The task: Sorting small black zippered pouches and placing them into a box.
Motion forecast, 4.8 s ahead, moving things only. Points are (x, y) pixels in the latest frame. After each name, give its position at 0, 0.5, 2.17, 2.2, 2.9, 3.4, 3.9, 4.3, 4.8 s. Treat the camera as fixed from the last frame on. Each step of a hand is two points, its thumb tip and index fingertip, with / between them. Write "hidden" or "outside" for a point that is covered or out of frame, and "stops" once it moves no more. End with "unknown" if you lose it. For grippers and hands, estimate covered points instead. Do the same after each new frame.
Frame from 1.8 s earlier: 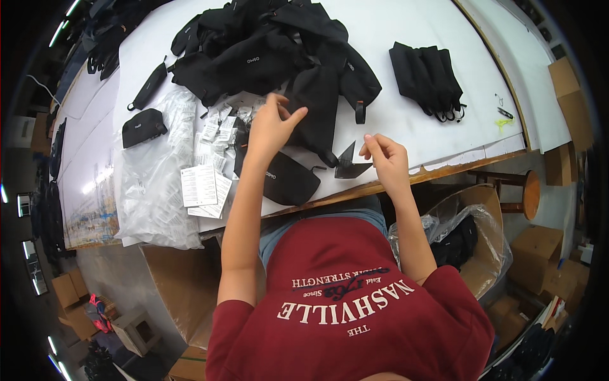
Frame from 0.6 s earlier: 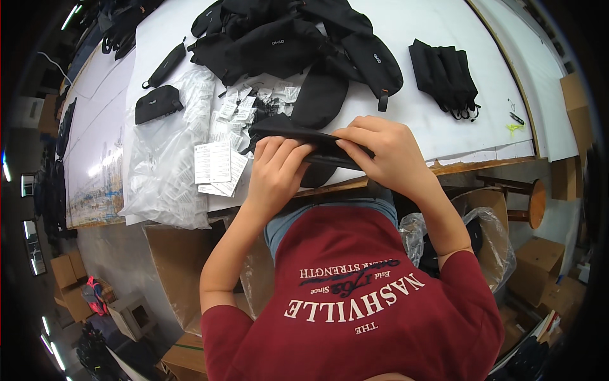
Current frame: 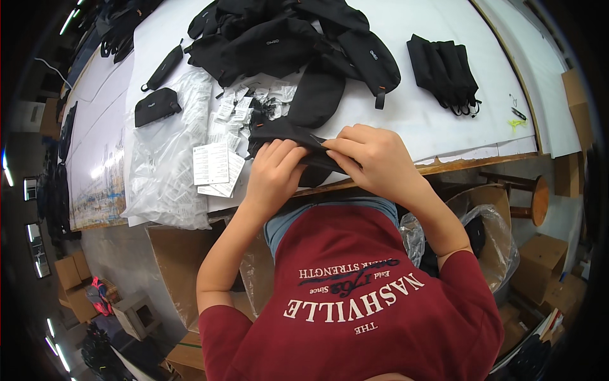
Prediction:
black zippered pouch: (314, 150) (318, 145) (320, 191) (320, 191) (334, 185) (345, 187) (338, 198) (325, 190) (331, 150)
black and white hang tag: hidden (345, 173) (375, 102) (376, 102) (392, 89) (343, 136) hidden hidden hidden
small white sachet: hidden hidden hidden hidden hidden hidden hidden (235, 103) (323, 133)
left hand: (301, 166)/(305, 151) (298, 157)/(292, 148) (305, 206)/(295, 200) (305, 206)/(295, 200) (316, 203)/(308, 190) (324, 198)/(321, 185) (323, 198)/(321, 189) (244, 106)/(237, 103) (308, 138)/(312, 131)
right hand: (335, 153)/(335, 146) (346, 186)/(354, 131) (375, 98)/(371, 118) (375, 96)/(372, 115) (389, 90)/(386, 93) (349, 146)/(358, 147) (348, 206)/(358, 200) (362, 205)/(365, 196) (366, 162)/(366, 153)

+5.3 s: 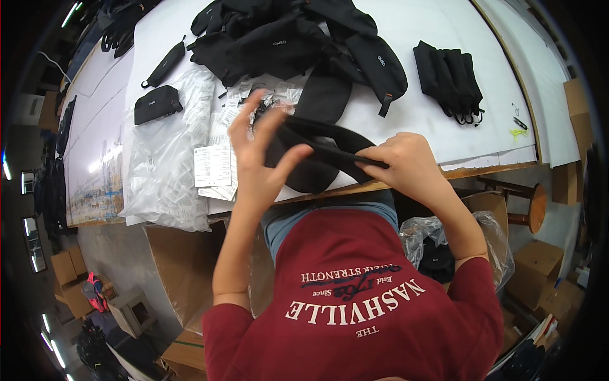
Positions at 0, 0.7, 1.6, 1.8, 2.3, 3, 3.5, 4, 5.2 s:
black zippered pouch: (325, 148) (328, 160) (292, 141) (295, 130) (336, 142) (348, 141) (504, 77) (477, 83) (477, 83)
black zippered pouch: (309, 175) (309, 175) (309, 175) (309, 175) (309, 175) (309, 175) (309, 175) (307, 161) (367, 114)
left hand: (308, 147)/(285, 112) (316, 148)/(312, 137) (267, 120)/(282, 113) (258, 128)/(274, 115) (303, 159)/(289, 128) (317, 145)/(308, 135) (312, 183)/(297, 150) (281, 152)/(299, 129) (243, 120)/(238, 119)
right hand: (366, 167)/(367, 159) (364, 140)/(351, 131) (343, 183)/(345, 171) (361, 176)/(374, 148) (373, 152)/(374, 141) (382, 135)/(383, 131) (510, 98)/(508, 102) (471, 102)/(477, 98) (397, 122)/(407, 105)

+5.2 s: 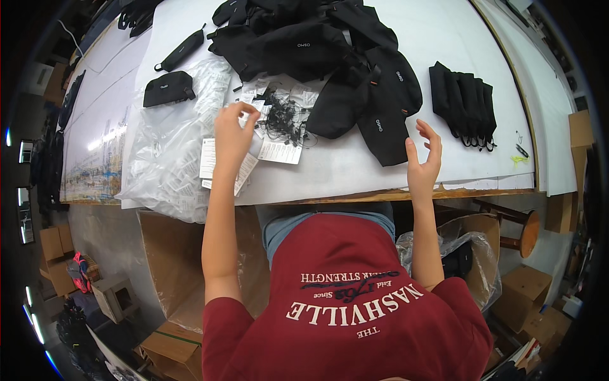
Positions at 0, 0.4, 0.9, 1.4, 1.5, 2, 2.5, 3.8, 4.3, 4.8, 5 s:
black and white hang tag: (208, 158) (208, 158) (208, 158) (208, 158) (208, 158) (208, 158) (219, 155) (306, 168) (313, 175) (330, 188) (337, 199)
thin black tag string: hidden hidden (319, 178) (329, 177) (333, 161) (361, 163) (349, 172) (338, 169) hidden hidden hidden
left hand: (258, 116)/(253, 114) (241, 70)/(240, 70) (326, 145)/(323, 143) (335, 163)/(331, 165) (335, 164)/(331, 167) (231, 158)/(209, 147) (218, 163)/(196, 155) (308, 166)/(301, 147) (321, 174)/(321, 152) (325, 180)/(326, 156) (332, 169)/(335, 170)
right hand: (409, 138)/(420, 123) (353, 151)/(345, 151) (336, 138)/(328, 130) (338, 150)/(336, 151) (339, 151)/(336, 152) (386, 139)/(379, 145) (369, 152)/(363, 162) (343, 157)/(343, 159) (333, 166)/(335, 167) (338, 163)/(336, 161) (343, 171)/(340, 174)

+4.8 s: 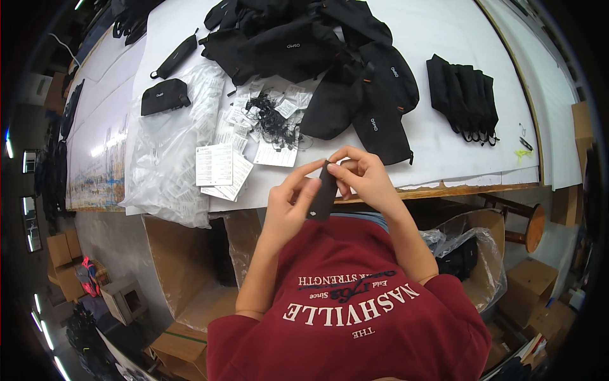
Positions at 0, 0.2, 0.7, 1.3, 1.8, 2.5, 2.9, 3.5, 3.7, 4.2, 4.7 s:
black zippered pouch: (382, 128) (382, 128) (379, 122) (322, 150) (276, 184) (301, 152) (278, 175) (276, 171) (272, 174) (279, 167) (329, 172)
black and white hang tag: (323, 193) (331, 204) (372, 174) (329, 188) (295, 213) (253, 214) (279, 208) (297, 207) (293, 210) (304, 205) (378, 188)
left hand: (319, 184)/(318, 159) (325, 173)/(328, 173) (376, 71)/(360, 61) (301, 138)/(309, 128) (278, 175)/(277, 167) (231, 172)/(234, 167) (284, 179)/(286, 172) (299, 189)/(299, 187) (296, 188)/(295, 187) (303, 182)/(301, 181) (325, 167)/(345, 147)
right hand: (331, 166)/(330, 164) (336, 174)/(334, 177) (393, 155)/(384, 159) (328, 138)/(328, 134) (292, 167)/(289, 162) (322, 132)/(312, 126) (327, 153)/(327, 155) (309, 168)/(310, 172) (304, 171)/(306, 174) (306, 188)/(311, 164) (383, 173)/(354, 156)

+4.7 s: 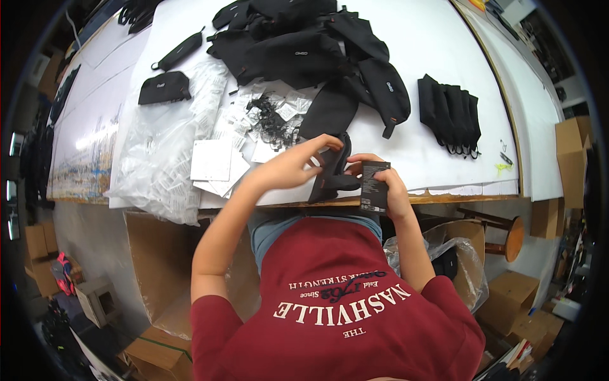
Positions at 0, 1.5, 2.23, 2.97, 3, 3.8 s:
black zippered pouch: (331, 170) (348, 156) (362, 193) (342, 183) (342, 181) (323, 201)
black and white hang tag: (375, 187) (443, 187) (398, 149) (415, 124) (416, 123) hidden
thin black tag string: hidden (412, 164) (402, 158) (393, 152) (393, 151) hidden
left hand: (322, 169)/(343, 151) (331, 153)/(333, 149) (341, 195)/(342, 187) (323, 191)/(322, 180) (322, 188)/(321, 177) (313, 205)/(317, 197)
right hand: (378, 176)/(350, 160) (438, 189)/(435, 169) (408, 147)/(396, 156) (418, 126)/(415, 144) (418, 125)/(415, 143) (328, 203)/(334, 197)

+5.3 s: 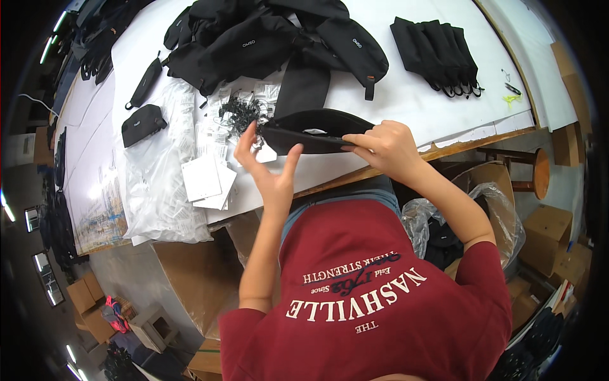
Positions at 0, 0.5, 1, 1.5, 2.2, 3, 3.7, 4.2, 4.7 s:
black zippered pouch: (316, 133) (280, 156) (315, 174) (271, 152) (293, 145) (310, 143) (453, 46) (479, 50) (475, 54)
left hand: (302, 146)/(262, 123) (279, 151)/(271, 138) (325, 160)/(321, 143) (263, 126)/(277, 122) (265, 149)/(265, 132) (286, 149)/(278, 140) (247, 179)/(281, 122) (154, 268)/(248, 218) (198, 178)/(179, 172)
right hand: (351, 148)/(351, 139) (350, 141)/(353, 144) (333, 115)/(333, 103) (328, 187)/(330, 181) (333, 156)/(332, 133) (349, 126)/(349, 117) (478, 76)/(482, 76) (485, 63)/(489, 69) (326, 130)/(327, 126)

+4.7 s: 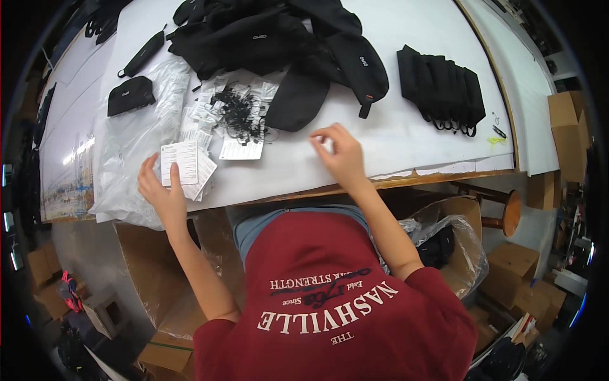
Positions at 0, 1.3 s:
right hand: (314, 140)/(316, 136) (334, 143)/(338, 134)

